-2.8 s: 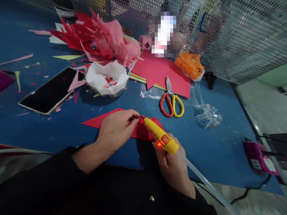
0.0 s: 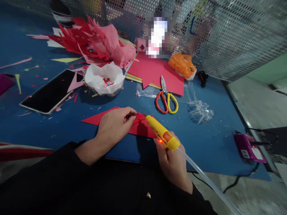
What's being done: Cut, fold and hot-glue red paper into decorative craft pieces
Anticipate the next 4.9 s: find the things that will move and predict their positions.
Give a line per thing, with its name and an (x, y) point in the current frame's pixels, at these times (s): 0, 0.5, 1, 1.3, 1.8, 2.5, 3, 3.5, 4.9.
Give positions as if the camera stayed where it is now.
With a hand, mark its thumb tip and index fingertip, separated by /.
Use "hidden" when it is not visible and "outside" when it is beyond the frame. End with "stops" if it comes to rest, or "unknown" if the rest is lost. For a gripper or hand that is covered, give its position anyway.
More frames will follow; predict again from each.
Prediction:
yellow hot glue gun: (163, 133) (215, 111) (210, 108) (212, 112) stops
folded red paper piece: (134, 125) (136, 123) (135, 124) (137, 125) (133, 122) (133, 123) (134, 123) (128, 121) (124, 121)
left hand: (133, 117)/(135, 115) (134, 116)/(138, 116) (137, 123)/(139, 121) (134, 129)/(140, 123) (133, 133)/(140, 125) (137, 142)/(143, 127) (142, 147)/(146, 128) (141, 146)/(146, 129) (141, 145)/(149, 128)
right hand: (157, 138)/(155, 139) (212, 118)/(214, 111) (220, 114)/(218, 107) (160, 137)/(156, 117) (140, 141)/(140, 124) (148, 139)/(143, 124) (158, 132)/(151, 122) (143, 138)/(144, 116) (134, 135)/(142, 115)

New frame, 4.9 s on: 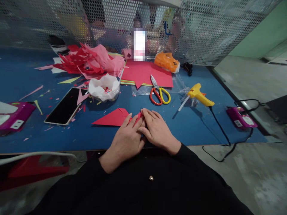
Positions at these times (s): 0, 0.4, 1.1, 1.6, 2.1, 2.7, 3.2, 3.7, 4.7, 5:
folded red paper piece: (126, 118) (132, 119) (134, 120) (133, 122) (133, 122) (142, 122) stops
left hand: (145, 134)/(148, 118) (143, 135)/(144, 120) (142, 135)/(140, 118) (134, 135)/(129, 117) (126, 130)/(120, 114) (129, 132)/(122, 119) (134, 127)/(136, 119) (135, 129)/(138, 123) (135, 124)/(136, 124) (136, 122)/(136, 124)
right hand: (136, 127)/(140, 110) (146, 118)/(141, 108) (160, 115)/(152, 105) (137, 137)/(141, 118) (146, 128)/(144, 115) (163, 129)/(161, 121) (149, 128)/(145, 125) (148, 126)/(144, 125) (146, 123)/(144, 125) (145, 123)/(144, 124)

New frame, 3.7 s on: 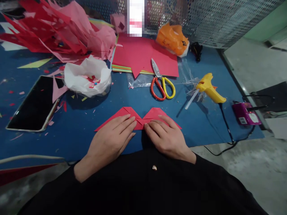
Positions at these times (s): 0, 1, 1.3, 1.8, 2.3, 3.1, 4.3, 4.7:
left hand: (134, 133)/(138, 124) (134, 126)/(135, 126) (135, 124)/(134, 126) (137, 126)/(137, 127) (140, 125)/(139, 128) (141, 131)/(147, 126) (149, 140)/(148, 126) (149, 139)/(148, 125)
right hand: (150, 129)/(144, 126) (147, 124)/(144, 126) (146, 124)/(145, 125) (145, 124)/(146, 126) (146, 123)/(146, 126) (147, 121)/(150, 126) (156, 122)/(160, 125) (165, 121)/(168, 125)

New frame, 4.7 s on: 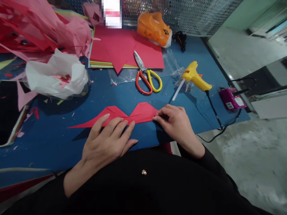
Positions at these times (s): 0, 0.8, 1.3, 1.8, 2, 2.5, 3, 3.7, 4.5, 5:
folded red paper piece: (130, 118) (130, 118) (130, 118) (129, 119) (130, 119) (131, 119) (128, 120) (122, 119) (125, 120) (128, 119)
left hand: (137, 137)/(134, 122) (135, 136)/(136, 123) (136, 136)/(135, 123) (135, 137)/(134, 125) (135, 137)/(136, 124) (136, 136)/(135, 124) (125, 131)/(128, 122) (108, 121)/(106, 125) (82, 123)/(76, 130) (58, 128)/(61, 126)
right hand: (154, 116)/(157, 120) (162, 115)/(167, 117) (184, 111)/(184, 114) (133, 152)/(134, 124) (139, 152)/(139, 124) (160, 138)/(163, 115) (131, 142)/(126, 124) (123, 147)/(123, 123) (125, 144)/(124, 124) (125, 144)/(124, 124)

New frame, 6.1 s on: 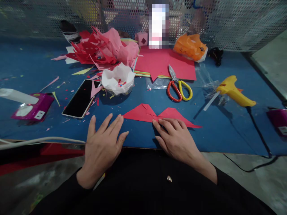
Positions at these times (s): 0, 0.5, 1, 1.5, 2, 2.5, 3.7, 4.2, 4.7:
left hand: (127, 132)/(125, 117) (144, 125)/(149, 121) (149, 121)/(151, 121) (153, 122)/(152, 122) (153, 118)/(150, 121) (153, 117)/(149, 119) (166, 135)/(164, 120) (165, 134)/(164, 120) (164, 133)/(163, 120)
right hand: (155, 135)/(153, 122) (159, 133)/(157, 121) (166, 121)/(161, 121) (165, 120)/(162, 122) (162, 118)/(161, 121) (161, 117)/(162, 120) (171, 118)/(173, 122) (182, 119)/(185, 123) (188, 120)/(190, 122)

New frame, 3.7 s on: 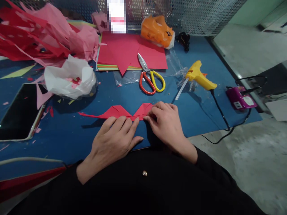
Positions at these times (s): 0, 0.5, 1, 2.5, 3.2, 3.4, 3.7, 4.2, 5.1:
left hand: (143, 135)/(139, 119) (142, 134)/(139, 119) (140, 133)/(138, 119) (140, 133)/(138, 121) (123, 117)/(120, 120) (120, 117)/(116, 121) (111, 116)/(104, 123) (102, 116)/(87, 125) (136, 147)/(128, 124)
right hand: (147, 115)/(150, 119) (158, 114)/(161, 117) (164, 113)/(166, 115) (146, 141)/(140, 120) (126, 143)/(127, 120) (125, 143)/(126, 120) (127, 141)/(126, 120) (127, 140)/(126, 121) (129, 138)/(127, 122)

